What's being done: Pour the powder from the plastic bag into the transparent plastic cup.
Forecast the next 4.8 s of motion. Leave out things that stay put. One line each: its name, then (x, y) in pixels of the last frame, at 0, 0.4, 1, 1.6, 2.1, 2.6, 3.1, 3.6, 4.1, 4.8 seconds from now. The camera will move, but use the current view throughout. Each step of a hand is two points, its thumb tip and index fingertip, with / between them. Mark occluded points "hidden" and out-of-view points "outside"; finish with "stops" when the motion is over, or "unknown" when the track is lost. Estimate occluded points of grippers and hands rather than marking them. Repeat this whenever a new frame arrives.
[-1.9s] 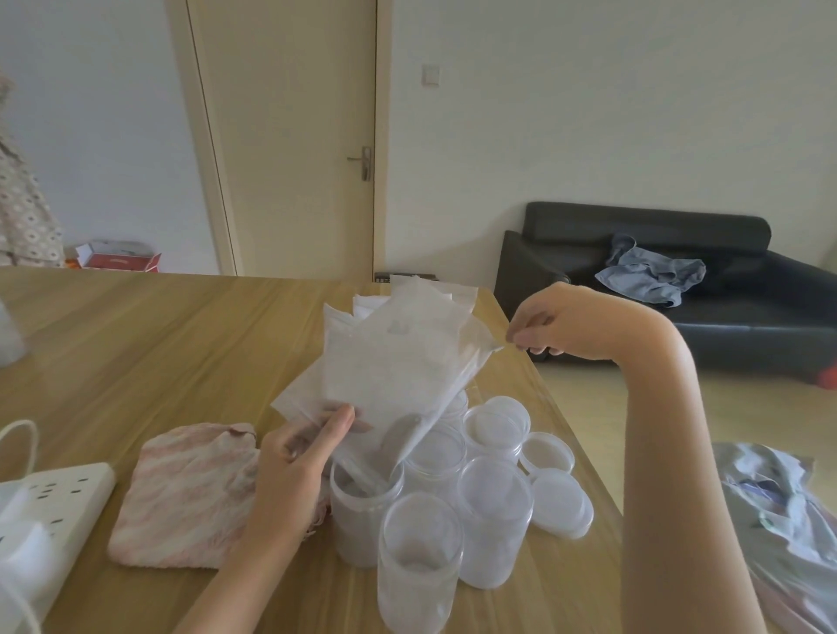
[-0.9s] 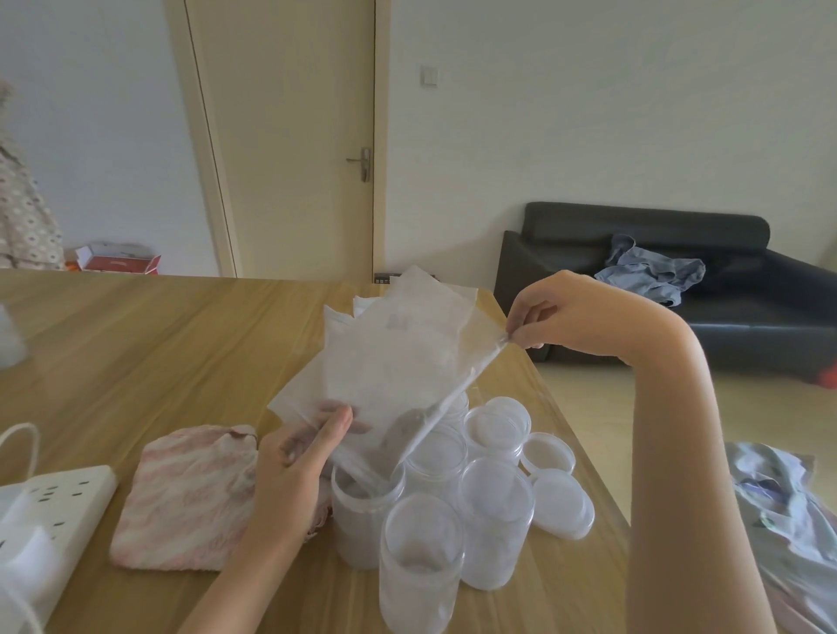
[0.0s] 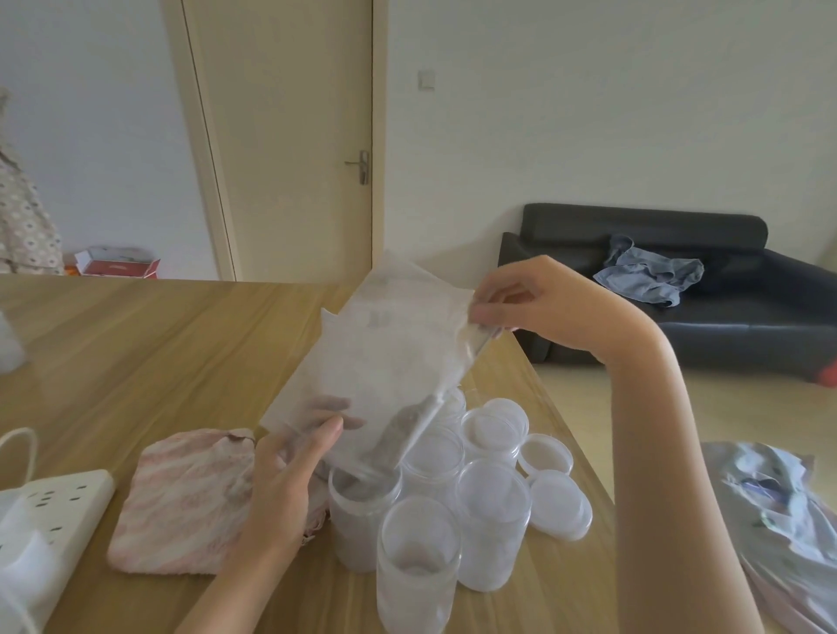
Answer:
translucent plastic powder bag: (379, 366) (374, 366) (372, 356) (373, 363) (370, 346) (367, 349) (365, 348) (363, 344) (346, 344) (345, 347)
right hand: (471, 311)/(471, 320) (458, 301)/(461, 311) (456, 283)/(458, 295) (454, 285)/(457, 294) (458, 268)/(461, 279) (452, 274)/(456, 286) (454, 264)/(456, 276) (454, 259)/(458, 271) (446, 259)/(459, 261) (442, 421)/(460, 374)

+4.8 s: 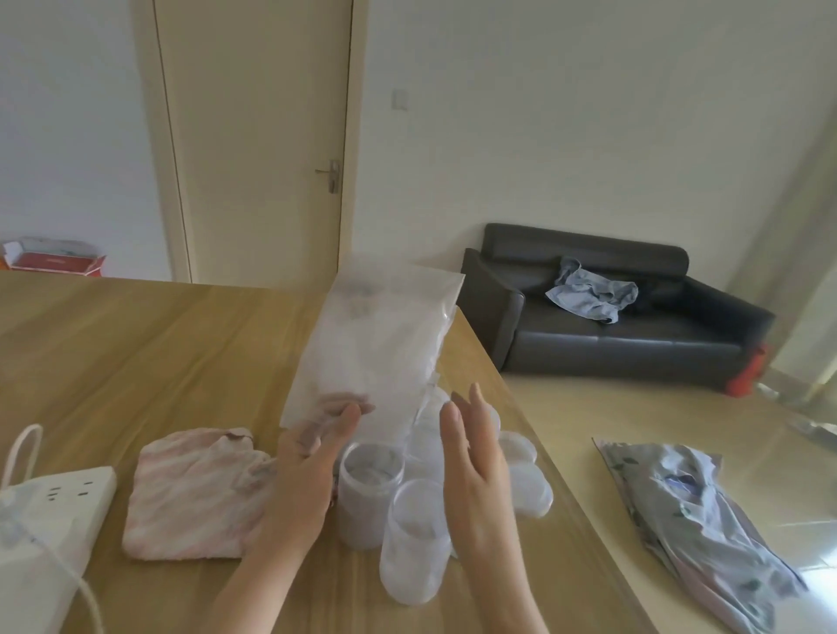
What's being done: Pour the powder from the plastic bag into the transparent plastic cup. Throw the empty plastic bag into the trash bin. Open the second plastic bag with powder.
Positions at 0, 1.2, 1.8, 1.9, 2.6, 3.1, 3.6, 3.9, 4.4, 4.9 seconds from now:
translucent plastic powder bag: (374, 350) (498, 342) outside outside outside outside outside outside hidden hidden
left hand: (355, 409)/(365, 406) (446, 367)/(469, 363) (704, 610)/outside outside outside outside outside outside (629, 529)/(631, 513) (446, 353)/(450, 360)
right hand: (448, 411)/(455, 375) (510, 422)/(479, 415) outside outside outside outside outside outside (669, 549)/(650, 536) (469, 343)/(453, 340)

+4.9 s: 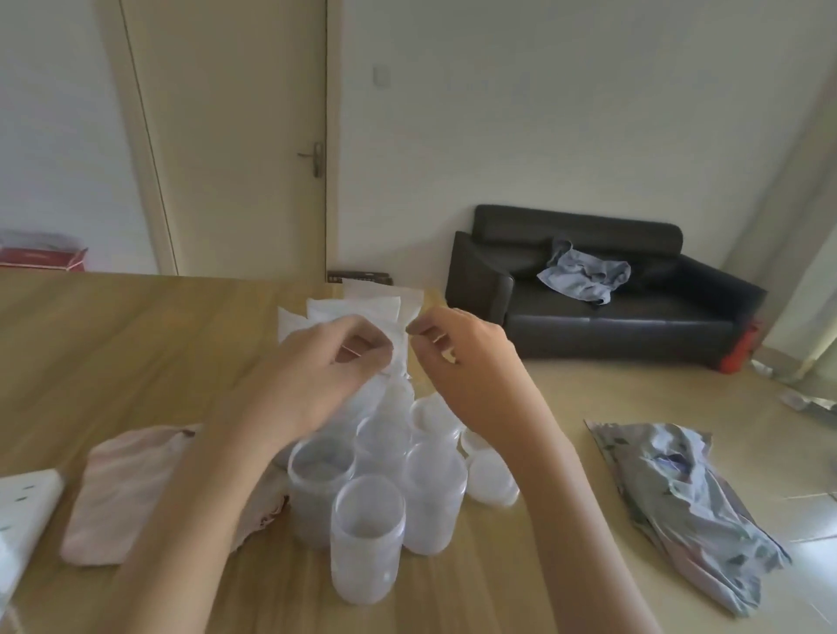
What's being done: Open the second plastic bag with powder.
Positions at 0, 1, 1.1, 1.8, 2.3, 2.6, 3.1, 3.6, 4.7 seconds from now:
translucent plastic powder bag: (343, 416) (329, 403) stops
left hand: (393, 345)/(398, 352) (376, 347)/(356, 393) (379, 349)/(364, 389) (373, 355)/(364, 384) (370, 358)/(362, 383) (370, 357)/(364, 382) (364, 362)/(363, 377) (358, 358)/(357, 374) (350, 370)/(352, 384)
right hand: (419, 334)/(404, 330) (376, 363)/(376, 367) (373, 363)/(377, 368) (372, 361)/(378, 370) (373, 358)/(375, 370) (367, 371)/(369, 378) (367, 361)/(372, 374) (370, 353)/(374, 361) (345, 369)/(351, 371)

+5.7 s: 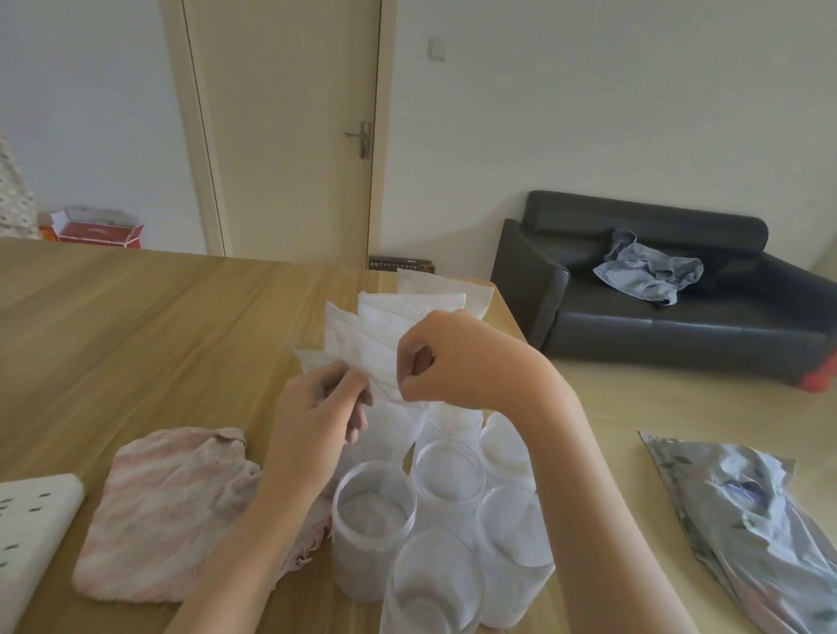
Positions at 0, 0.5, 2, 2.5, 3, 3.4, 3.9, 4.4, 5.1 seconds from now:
translucent plastic powder bag: (377, 425) (383, 421) (386, 416) (393, 404) (414, 294) (458, 237) (517, 317) (493, 389) (454, 389)
left hand: (359, 376)/(366, 411) (366, 389)/(356, 429) (411, 411)/(400, 408) (424, 373)/(418, 384) (439, 189)/(417, 195) (487, 55)/(465, 84) (492, 188)/(495, 195) (462, 331)/(493, 351) (370, 296)/(449, 250)
right hand: (404, 381)/(397, 385) (385, 351)/(381, 359) (456, 314)/(453, 323) (476, 318)/(473, 324) (443, 347)/(452, 311) (478, 350)/(457, 310) (558, 350)/(498, 340) (618, 356)/(530, 351) (542, 368)/(497, 376)

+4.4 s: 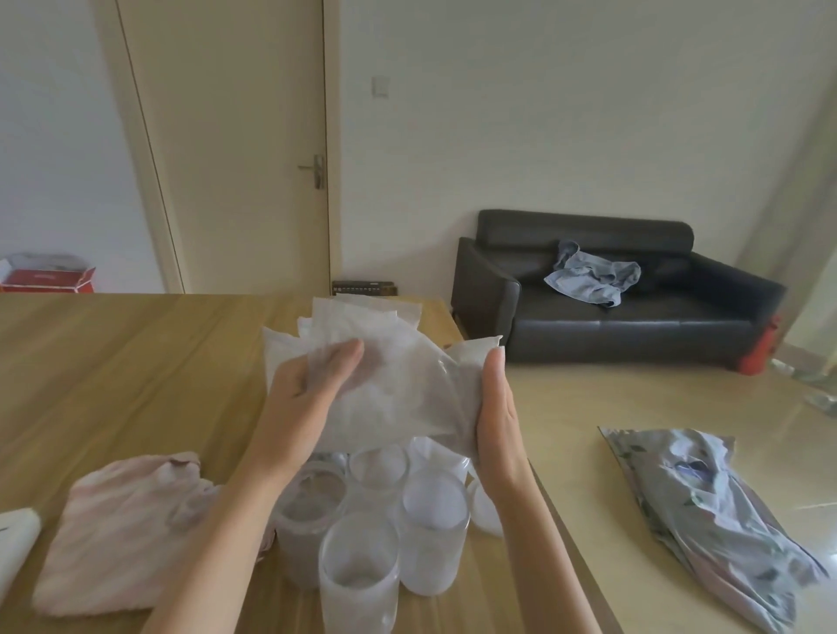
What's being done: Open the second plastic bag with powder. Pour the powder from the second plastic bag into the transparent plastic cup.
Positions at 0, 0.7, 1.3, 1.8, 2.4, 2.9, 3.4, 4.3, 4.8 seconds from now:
translucent plastic powder bag: (399, 386) (357, 386) (368, 422) (390, 432) (433, 407) (444, 413) (436, 426) (433, 433) (471, 383)
left hand: (362, 340)/(389, 353) (275, 317)/(333, 279) (264, 343)/(333, 307) (295, 345)/(361, 326) (324, 364)/(369, 352) (345, 376)/(392, 358) (339, 363)/(395, 343) (332, 370)/(376, 347) (397, 443)/(396, 388)
right hand: (492, 349)/(443, 354) (434, 364)/(404, 375) (474, 399)/(455, 396) (492, 403)/(481, 406) (587, 324)/(574, 328) (602, 330)/(590, 332) (574, 351)/(560, 356) (541, 403)/(508, 416) (579, 330)/(554, 352)

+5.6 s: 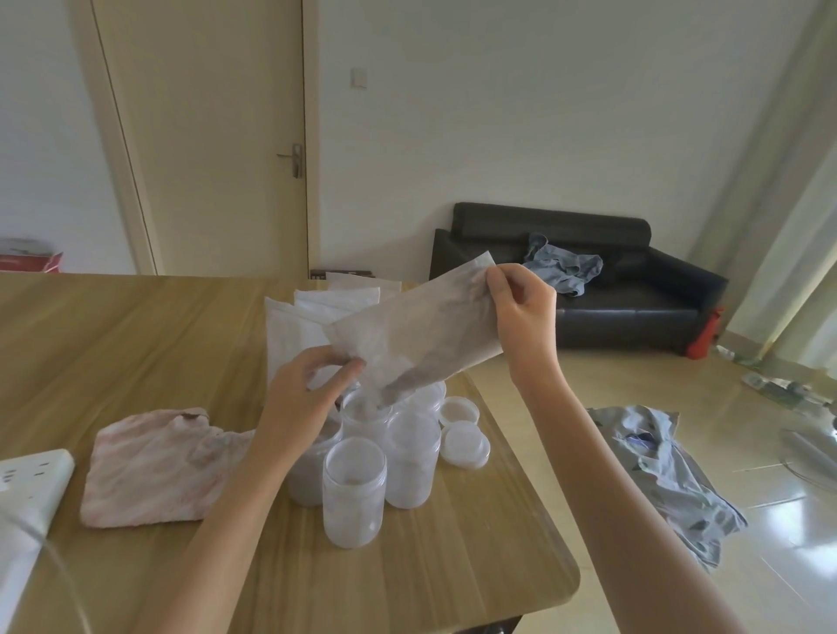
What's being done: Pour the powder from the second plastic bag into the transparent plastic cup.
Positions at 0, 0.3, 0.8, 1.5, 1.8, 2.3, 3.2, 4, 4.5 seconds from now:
right hand: (494, 272)/(480, 280) (490, 271)/(476, 284) (486, 273)/(473, 286) (483, 272)/(467, 281) (484, 270)/(468, 278) (482, 271)/(467, 277) (481, 266)/(466, 272) (476, 264)/(463, 271) (473, 263)/(458, 270)

